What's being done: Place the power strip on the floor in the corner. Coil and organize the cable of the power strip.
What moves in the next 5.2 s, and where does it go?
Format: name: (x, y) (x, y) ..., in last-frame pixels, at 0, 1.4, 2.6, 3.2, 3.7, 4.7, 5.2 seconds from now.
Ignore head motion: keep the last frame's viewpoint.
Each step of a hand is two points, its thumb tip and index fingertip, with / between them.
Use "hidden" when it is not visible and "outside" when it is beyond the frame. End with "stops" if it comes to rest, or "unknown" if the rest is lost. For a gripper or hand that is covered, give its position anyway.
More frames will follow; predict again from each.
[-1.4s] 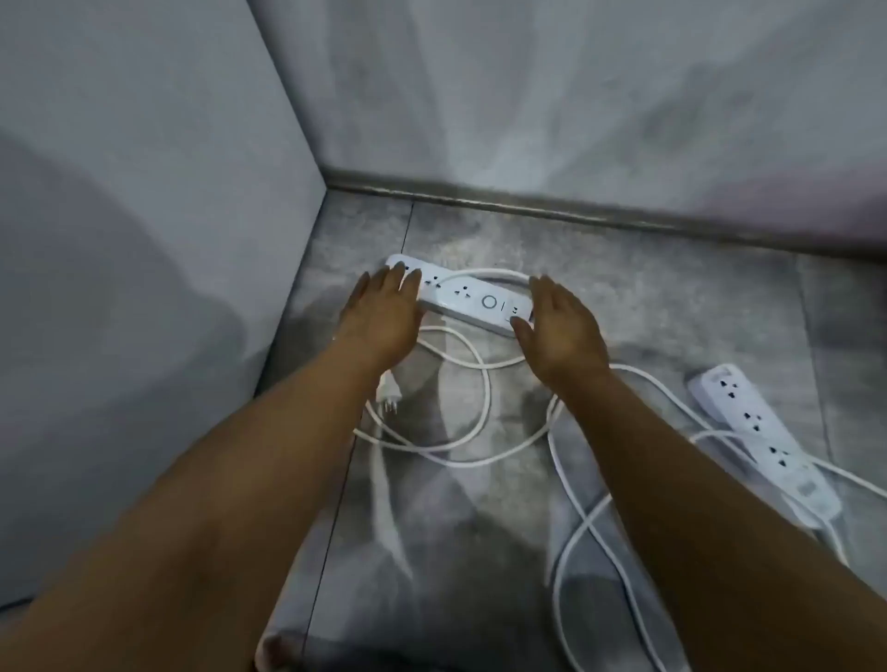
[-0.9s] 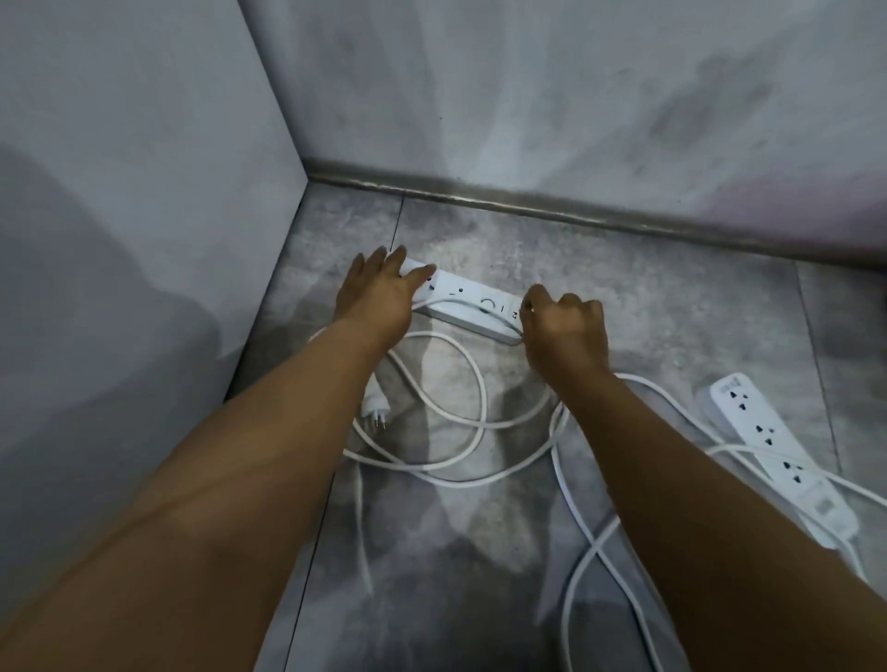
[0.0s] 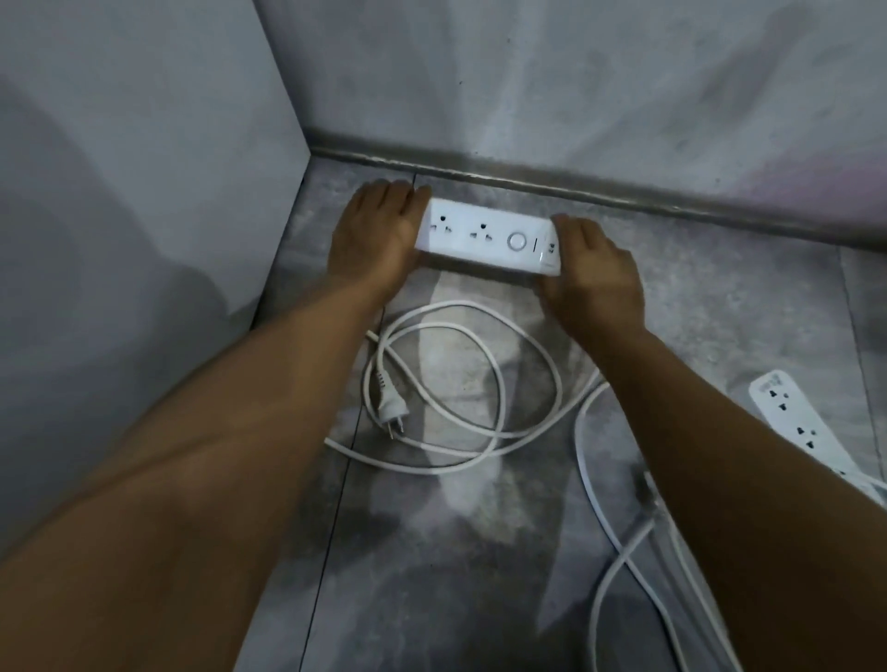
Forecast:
white power strip with round button: (478, 236) (439, 176) (449, 193) stops
white power cable with plug: (457, 388) (457, 388) (451, 347) (463, 327) (454, 359) (476, 353) (468, 356)
left hand: (410, 260)/(411, 194) (414, 212)/(402, 168) (387, 331)/(385, 307) (446, 249)/(464, 320) (435, 270)/(465, 290) (461, 280)/(492, 299) (452, 271)/(484, 328)
right hand: (543, 274)/(561, 222) (522, 209)/(526, 172) (404, 386)/(420, 374) (622, 165)/(610, 194) (604, 241)/(603, 267) (512, 291)/(512, 292) (520, 276)/(555, 279)

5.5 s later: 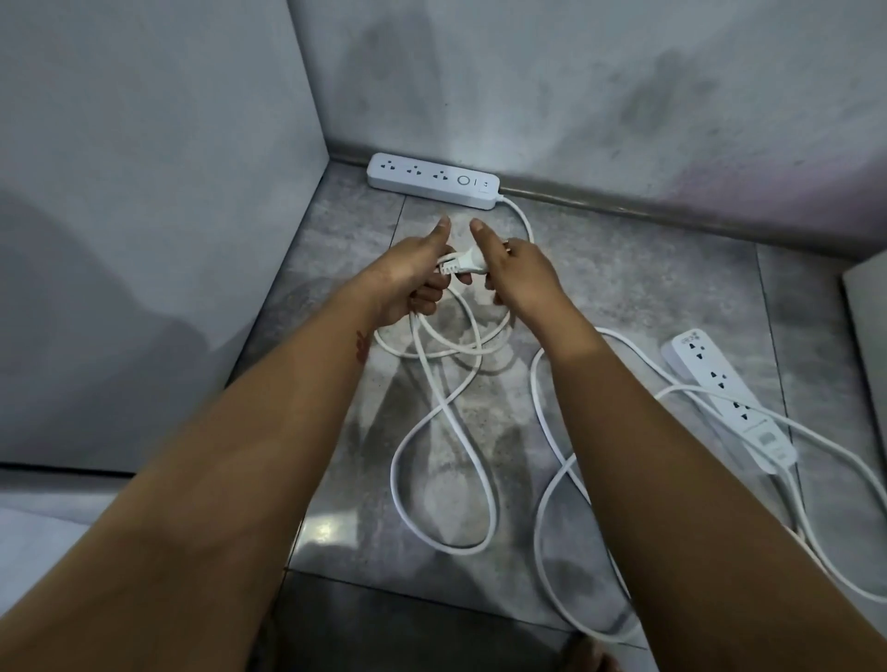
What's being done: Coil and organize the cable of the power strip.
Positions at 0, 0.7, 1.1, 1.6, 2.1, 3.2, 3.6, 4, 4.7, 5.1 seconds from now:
white power cable with plug: (450, 319) (448, 299) (463, 298) (463, 298) (466, 296) (496, 242) (468, 247) (462, 313) (493, 264) (465, 259)
left hand: (450, 218)/(468, 277) (426, 225)/(435, 245) (459, 239)/(465, 267) (450, 245)/(464, 263) (452, 231)/(459, 259) (446, 239)/(485, 266) (413, 217)/(446, 228) (465, 245)/(475, 283) (469, 228)/(474, 268) (436, 203)/(441, 238)
right hand: (473, 218)/(475, 272) (487, 243)/(482, 263) (513, 235)/(502, 259) (491, 243)/(488, 266) (497, 234)/(489, 274) (554, 211)/(532, 223) (480, 275)/(463, 288) (475, 281)/(505, 204) (525, 253)/(518, 269) (487, 260)/(495, 270)

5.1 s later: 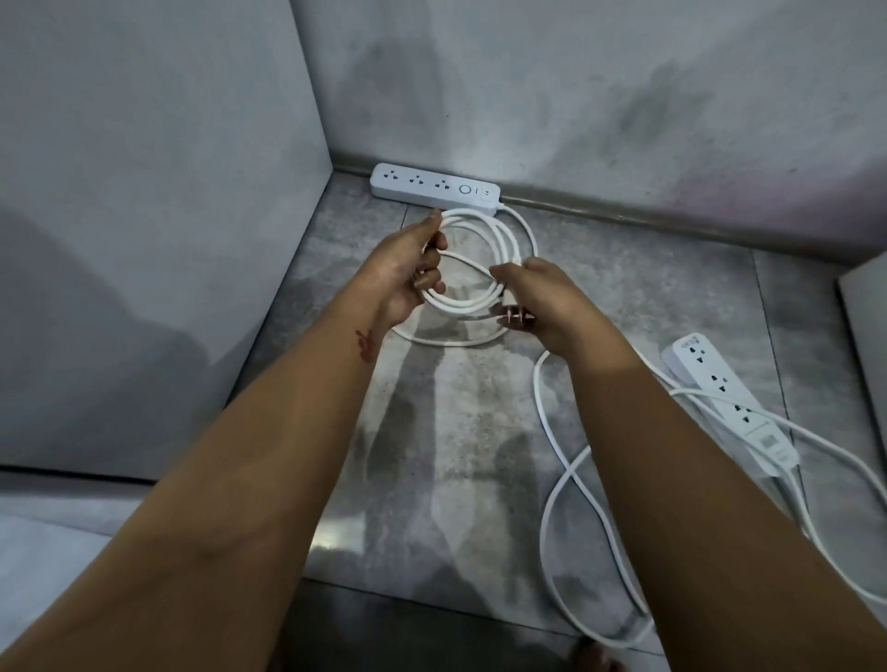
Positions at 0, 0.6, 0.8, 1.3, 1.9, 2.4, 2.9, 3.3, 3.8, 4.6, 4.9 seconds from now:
white power cable with plug: (468, 266) (478, 262) (473, 265) (477, 265) (477, 270) (489, 289) (492, 285) (492, 293) (515, 252) (487, 304) (488, 298)
left hand: (439, 212)/(444, 246) (435, 223)/(448, 243) (432, 228)/(442, 248) (436, 227)/(448, 247) (441, 227)/(451, 246) (478, 241)/(481, 268) (475, 244)/(485, 247) (479, 233)/(497, 253) (470, 239)/(502, 266) (491, 229)/(494, 278) (475, 211)/(478, 248)
right hand: (489, 267)/(497, 277) (518, 256)/(506, 267) (517, 258)/(511, 262) (494, 235)/(500, 257) (495, 254)/(503, 272) (492, 255)/(510, 230) (523, 266)/(518, 269) (508, 264)/(514, 270) (544, 257)/(533, 251) (502, 212)/(512, 254) (491, 225)/(506, 263)

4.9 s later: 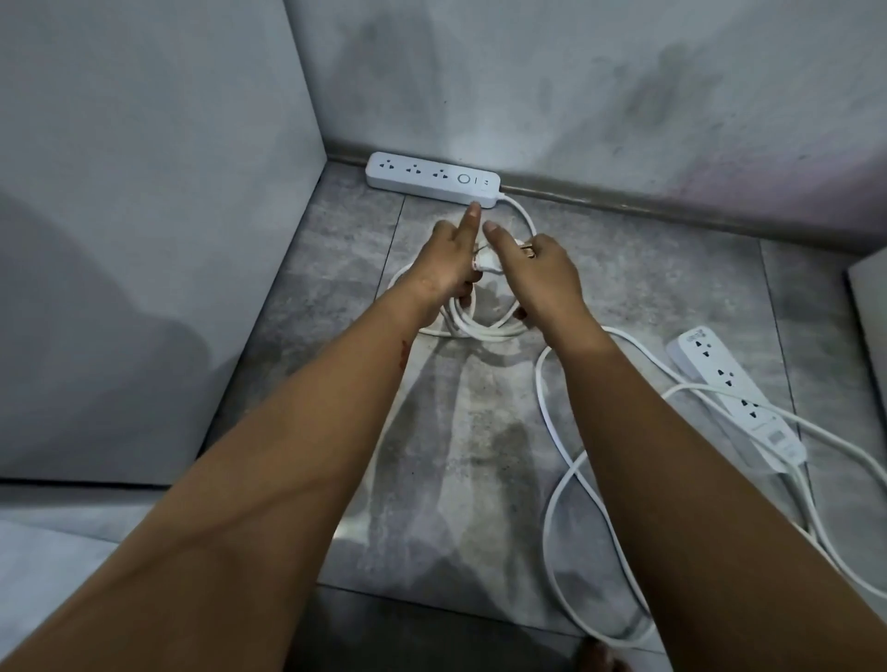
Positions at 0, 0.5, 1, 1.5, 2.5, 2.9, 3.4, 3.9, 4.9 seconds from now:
white power cable with plug: (489, 294) (522, 256) (492, 253) (490, 262) (514, 247) (563, 224) (537, 223) (506, 233) (508, 280)
left hand: (475, 203)/(479, 241) (476, 215)/(495, 279) (466, 193)/(471, 212) (472, 179)/(497, 224) (464, 176)/(503, 246) (481, 263)/(469, 278) (477, 194)/(525, 224) (503, 209)/(502, 213) (535, 237)/(502, 233)
right hand: (492, 217)/(508, 257) (574, 217)/(552, 246) (535, 233)/(509, 258) (519, 195)/(523, 241) (555, 165)/(556, 219) (635, 187)/(610, 228) (586, 225)/(566, 231) (541, 246)/(528, 264) (506, 256)/(522, 241)

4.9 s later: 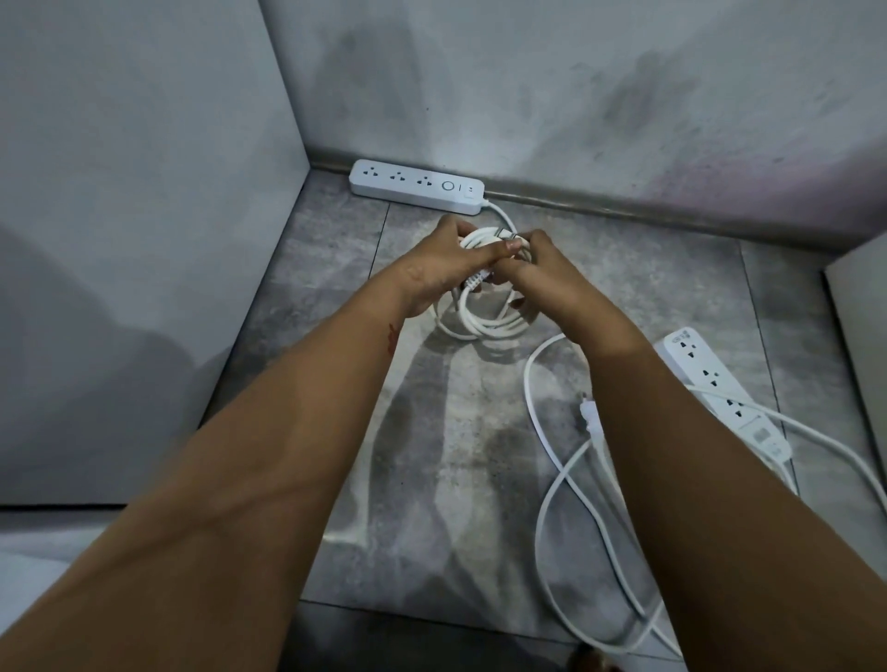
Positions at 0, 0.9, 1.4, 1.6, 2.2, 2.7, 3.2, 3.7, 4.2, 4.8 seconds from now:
white power cable with plug: (492, 285) (505, 250) (510, 263) (506, 265) (512, 249) (504, 253) (523, 237) (511, 240) (503, 252) (515, 229)
left hand: (517, 242)/(486, 238) (448, 205)/(474, 249) (439, 231)/(445, 242) (460, 236)/(476, 240) (508, 218)/(509, 234) (506, 211)/(504, 232) (496, 221)/(501, 246) (479, 222)/(489, 227) (496, 217)/(505, 215) (497, 196)/(506, 206)
right hand: (489, 261)/(505, 246) (505, 198)/(515, 211) (519, 215)/(528, 225) (514, 217)/(519, 229) (520, 198)/(544, 232) (512, 208)/(504, 239) (546, 204)/(526, 217) (531, 203)/(522, 243) (515, 224)/(516, 233) (529, 218)/(537, 238)

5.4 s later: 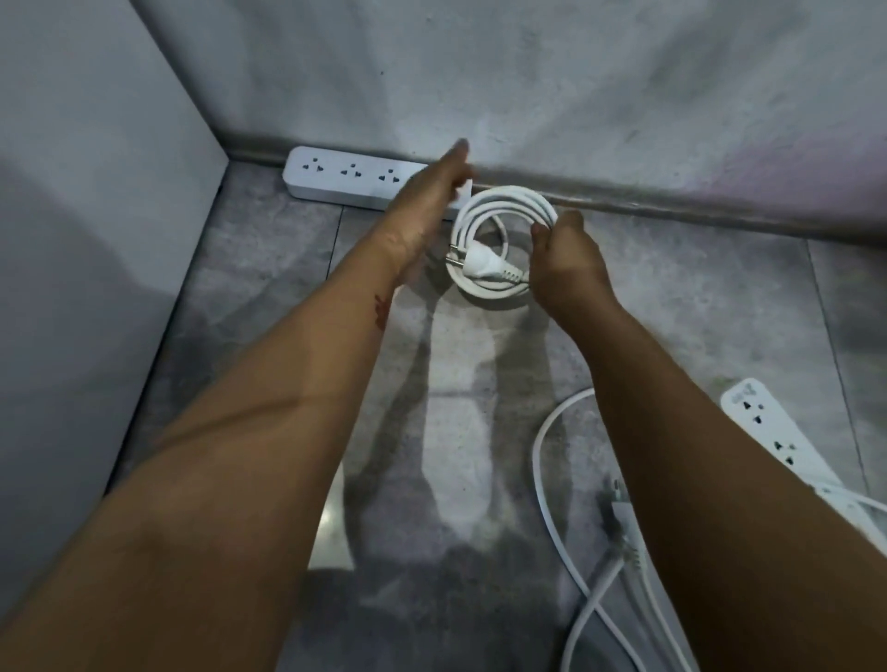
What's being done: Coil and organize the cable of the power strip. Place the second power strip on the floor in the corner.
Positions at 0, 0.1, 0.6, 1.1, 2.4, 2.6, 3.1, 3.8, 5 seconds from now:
white power cable with plug: (502, 242) (498, 240) (519, 217) (503, 214) stops
white power strip with gray label: (800, 461) (800, 461) (800, 461) (800, 461) (800, 461) (800, 461) (800, 461) (800, 461) (770, 466)
left hand: (471, 153)/(489, 186) (436, 159)/(434, 174) (412, 210)/(392, 167) (405, 215)/(382, 163) (414, 218)/(385, 167) (468, 248)/(439, 194) (636, 421)/(627, 348) (757, 494)/(744, 423) (742, 464)/(790, 405)
right hand: (542, 220)/(551, 227) (542, 220)/(550, 228) (557, 217)/(591, 208) (540, 206)/(572, 175) (514, 268)/(547, 211) (552, 305)/(588, 257) (713, 482)/(755, 430) outside (860, 559)/outside

